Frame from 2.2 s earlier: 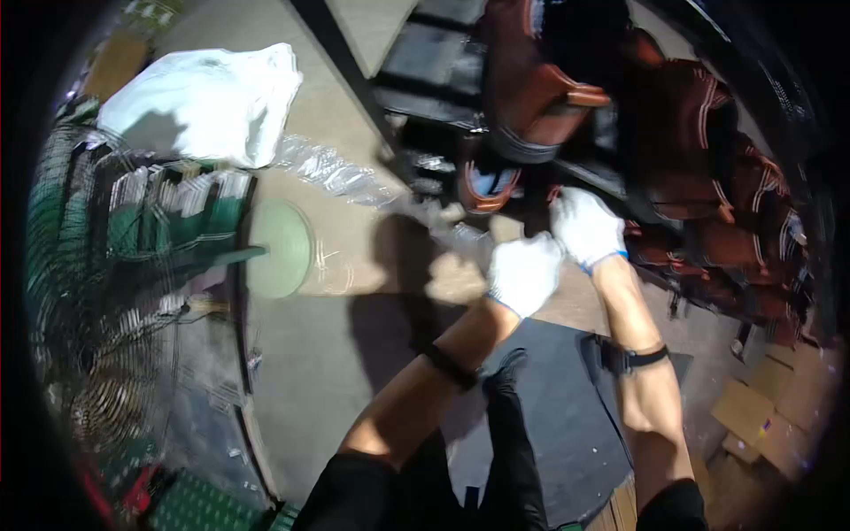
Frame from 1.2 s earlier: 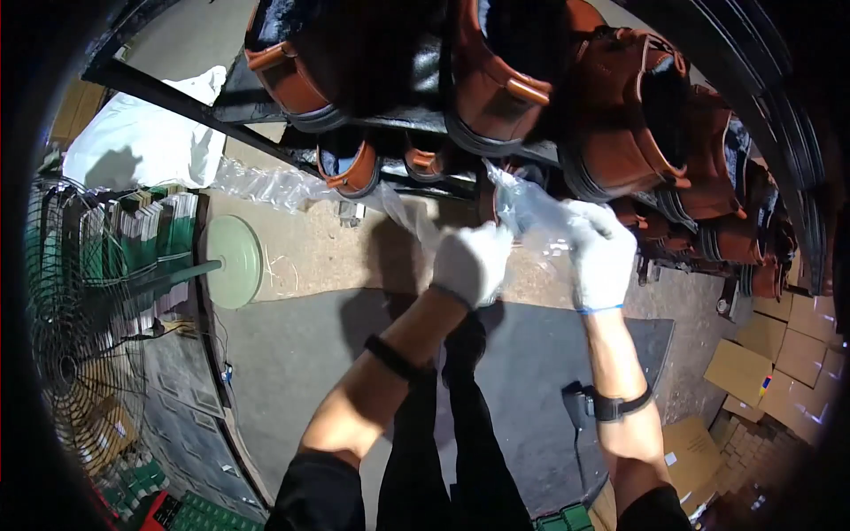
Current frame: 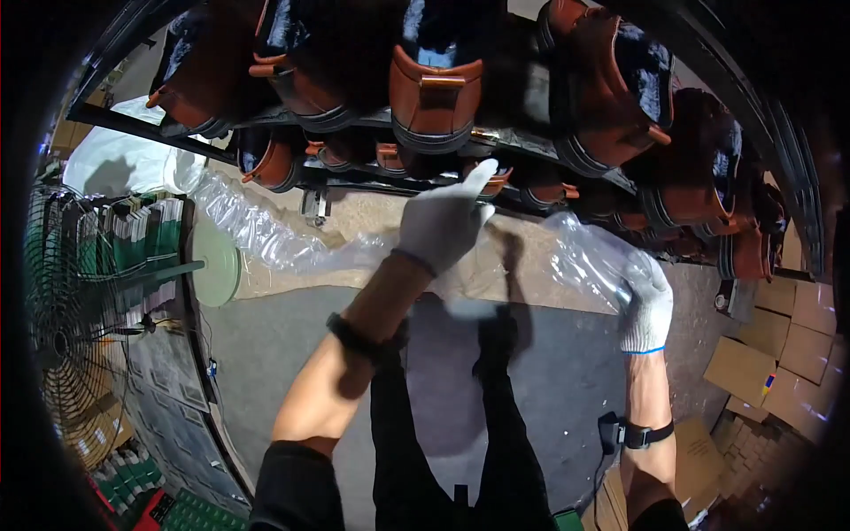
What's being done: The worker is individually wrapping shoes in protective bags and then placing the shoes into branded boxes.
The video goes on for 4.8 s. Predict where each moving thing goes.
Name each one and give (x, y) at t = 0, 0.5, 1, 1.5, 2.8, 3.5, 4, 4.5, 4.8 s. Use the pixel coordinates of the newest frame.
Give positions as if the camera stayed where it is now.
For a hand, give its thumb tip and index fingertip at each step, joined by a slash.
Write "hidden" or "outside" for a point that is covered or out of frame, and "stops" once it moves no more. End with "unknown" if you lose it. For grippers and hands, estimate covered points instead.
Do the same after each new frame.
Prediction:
strip of clear air cushions: (292, 248) (289, 227) (336, 214) (380, 227) (466, 242) (461, 224) (486, 256) (498, 265) (465, 259)
clear air pillow: (591, 259) (487, 186) hidden hidden hidden hidden hidden hidden hidden
clear air pillow: hidden hidden (496, 232) (603, 243) hidden hidden hidden hidden hidden
clear air pillow: hidden hidden hidden hidden hidden hidden (612, 305) (635, 245) hidden
left hand: (488, 207)/(481, 186) (478, 242)/(480, 237) (475, 249)/(480, 213) (547, 203)/(547, 187) (602, 213)/(590, 206) (587, 250)/(583, 246) (568, 275)/(558, 269) (618, 272)/(614, 266) (598, 271)/(598, 259)
right hand: (632, 268)/(630, 252) (495, 209)/(489, 196) (517, 230)/(516, 201) (636, 260)/(634, 245) (672, 283)/(672, 269) (597, 209)/(599, 201) (637, 299)/(633, 283) (651, 240)/(649, 236) (617, 236)/(618, 227)

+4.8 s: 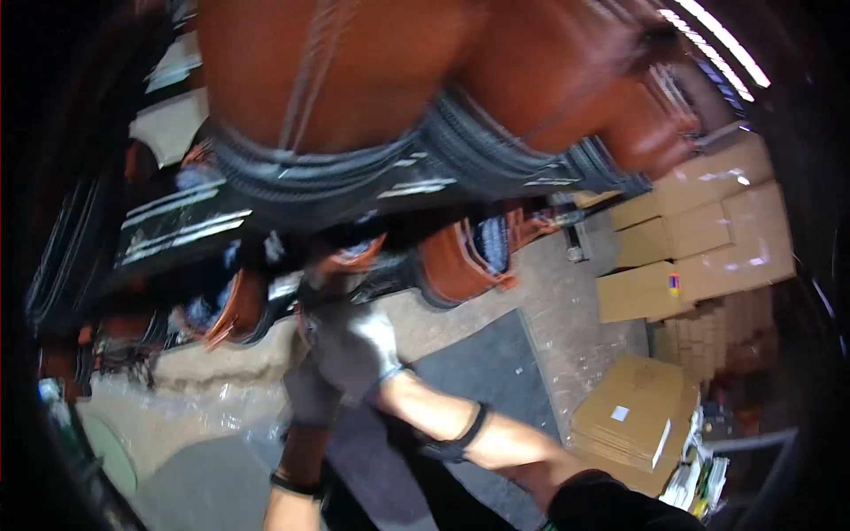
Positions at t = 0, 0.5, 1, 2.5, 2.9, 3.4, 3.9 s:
strip of clear air cushions: (199, 409) (218, 383) (248, 365) (333, 368) (303, 369) (317, 359) (366, 339)
left hand: (344, 353)/(341, 340) (342, 379)/(341, 368) (399, 298)/(392, 289) (460, 306)/(454, 304) (444, 319)/(442, 311) (445, 302)/(442, 298) (473, 330)/(460, 316)
right hand: (331, 315)/(331, 304) (371, 343)/(363, 328) (492, 305)/(486, 294) (476, 275)/(475, 265) (447, 278)/(445, 275) (436, 272)/(427, 265) (473, 323)/(468, 307)

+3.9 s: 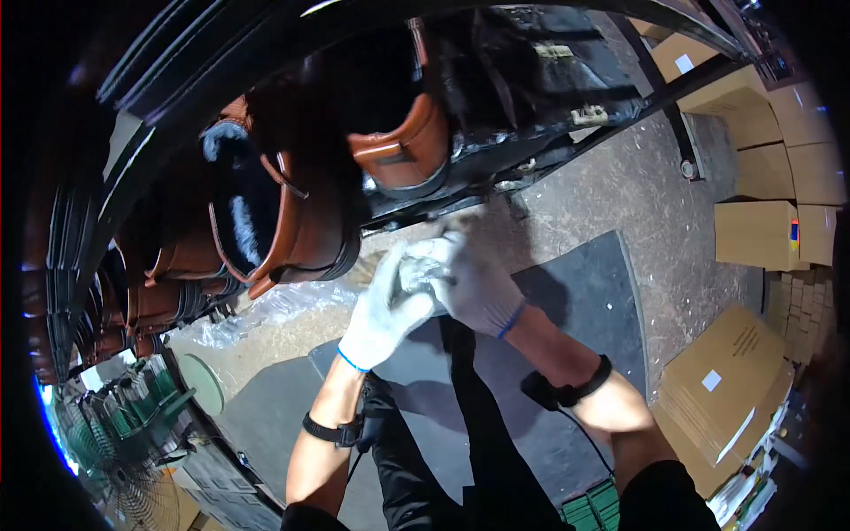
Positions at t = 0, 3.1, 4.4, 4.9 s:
black metal rack of brown shoes: (266, 186) (164, 230) (109, 365) (84, 334)
left hand: (427, 291)/(421, 269) (64, 317)/(70, 309) (166, 508)/(167, 511) (219, 512)/(225, 497)
right hand: (431, 280)/(427, 258) (372, 131)/(306, 123) (334, 2)/(316, 2) (293, 13)/(260, 37)

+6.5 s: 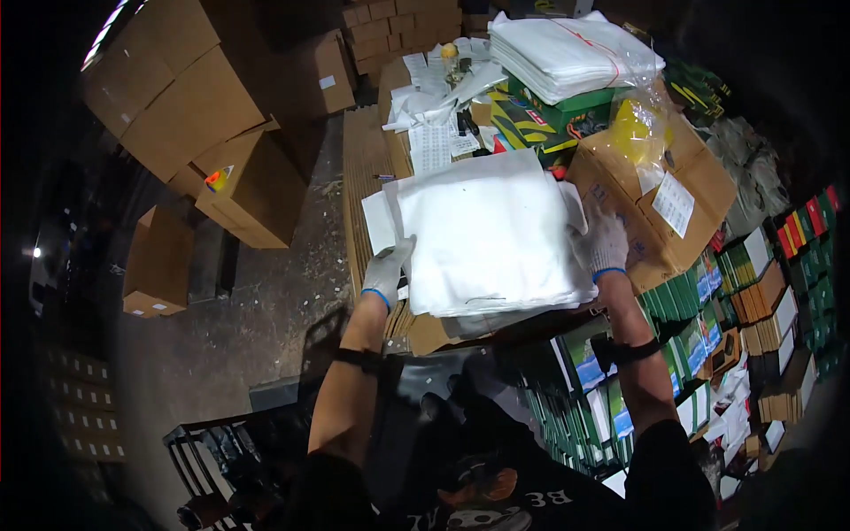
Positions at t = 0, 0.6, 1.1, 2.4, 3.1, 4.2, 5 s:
bunch of white shoe bags: (489, 236) (454, 240) (441, 241) (510, 206) (457, 234) (258, 404) outside
left hand: (409, 240)/(413, 247) (419, 241)/(409, 243) (425, 257)/(417, 276) (405, 229)/(400, 233) (358, 236)/(358, 251) (240, 412)/(246, 405) outside
right hand: (577, 227)/(587, 219) (547, 279)/(552, 276) (448, 322)/(447, 275) (512, 297)/(515, 275) (555, 251)/(574, 225) (465, 267)/(460, 246) outside

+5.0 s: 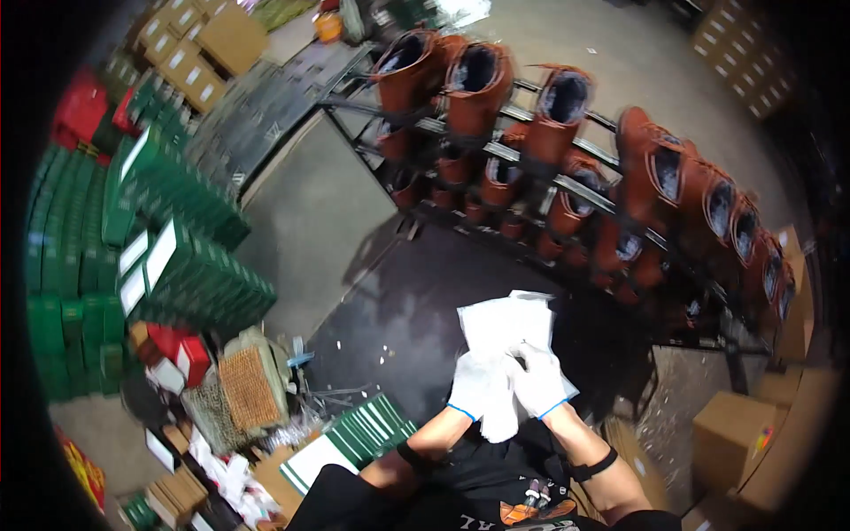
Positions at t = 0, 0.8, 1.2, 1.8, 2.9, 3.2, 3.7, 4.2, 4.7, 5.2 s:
bunch of white shoe bags: (505, 348) (384, 314) (390, 302) (397, 301) (400, 308) (407, 314) (396, 316) (396, 291) (410, 293) (419, 288)
brown leather boot: (402, 186) (379, 199) (394, 278) (409, 289) (405, 179) stops
brown leather boot: hidden hidden (425, 190) (425, 190) (425, 190) (443, 188) (430, 250) (417, 299) (444, 285) (439, 195)
white shoe bag: hidden (414, 298) (409, 278) (418, 280) (402, 192) stops
white shoe bag: hidden hidden hidden hidden (427, 283) (434, 305) (419, 309) (421, 281) (439, 268) (436, 205)
left hand: (504, 359)/(508, 358) (385, 311)/(385, 314) (399, 304)/(403, 305) (405, 312)/(405, 314) (393, 308)/(399, 308) (404, 315)/(410, 318) (400, 316)/(398, 311) (410, 303)/(408, 294) (417, 311)/(420, 313) (409, 287)/(413, 287)
right hand: (509, 359)/(511, 355) (402, 212)/(411, 212) (431, 299)/(437, 300) (426, 300)/(436, 303) (438, 236)/(446, 218) (444, 195)/(456, 191) (462, 244)/(472, 256) (442, 330)/(449, 326) (455, 283)/(456, 287) (433, 280)/(439, 279)

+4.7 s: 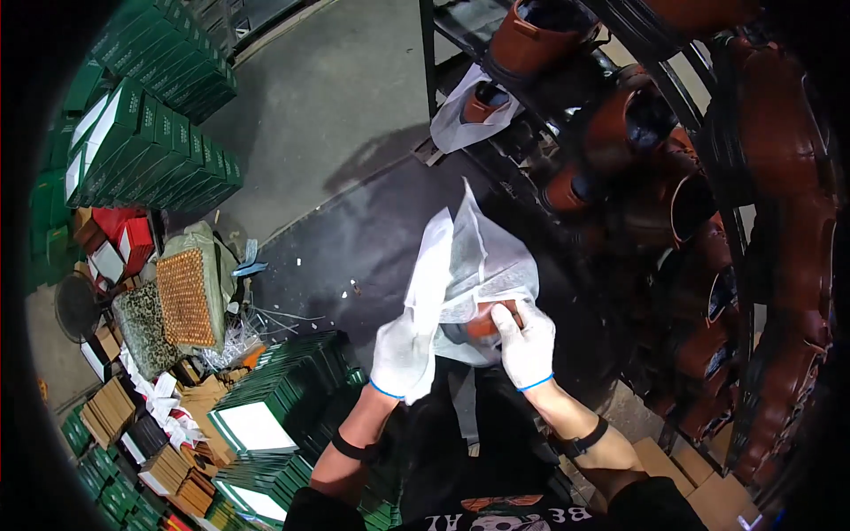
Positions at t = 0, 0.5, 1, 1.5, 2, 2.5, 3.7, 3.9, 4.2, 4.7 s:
bunch of white shoe bags: (428, 285) (440, 278) (423, 291) (435, 295) (445, 306) (454, 307) (491, 336) (491, 352) (500, 357) (518, 346)
brown leather boot: (489, 303) (521, 148) stops
brown leather boot: (568, 189) (568, 189) (554, 224) (484, 328) (488, 351) (557, 196) stops
brown leather boot: hidden hidden hidden (597, 244) (597, 244) (597, 244) (527, 402) (534, 411) (558, 375) (595, 245)
white shoe bag: (489, 272) (513, 162) stops
white shoe bag: hidden hidden (470, 295) (482, 283) (496, 305) (545, 201) stops
white shoe bag: hidden hidden hidden hidden hidden hidden (518, 331) (530, 350) (557, 349) (589, 252)
left hand: (431, 320)/(433, 320) (426, 272)/(429, 269) (434, 287)/(430, 283) (444, 309)/(445, 306) (442, 336)/(442, 331) (460, 292)/(460, 297) (489, 359)/(486, 353) (491, 371)/(489, 364) (495, 398)/(498, 389) (516, 342)/(518, 335)
right hand: (503, 304)/(501, 306) (467, 277)/(473, 274) (559, 249)/(564, 246) (485, 380)/(499, 376) (509, 356)/(505, 357) (524, 262)/(531, 257) (519, 430)/(528, 425) (528, 416)/(535, 417) (570, 370)/(564, 373) (550, 350)/(553, 343)

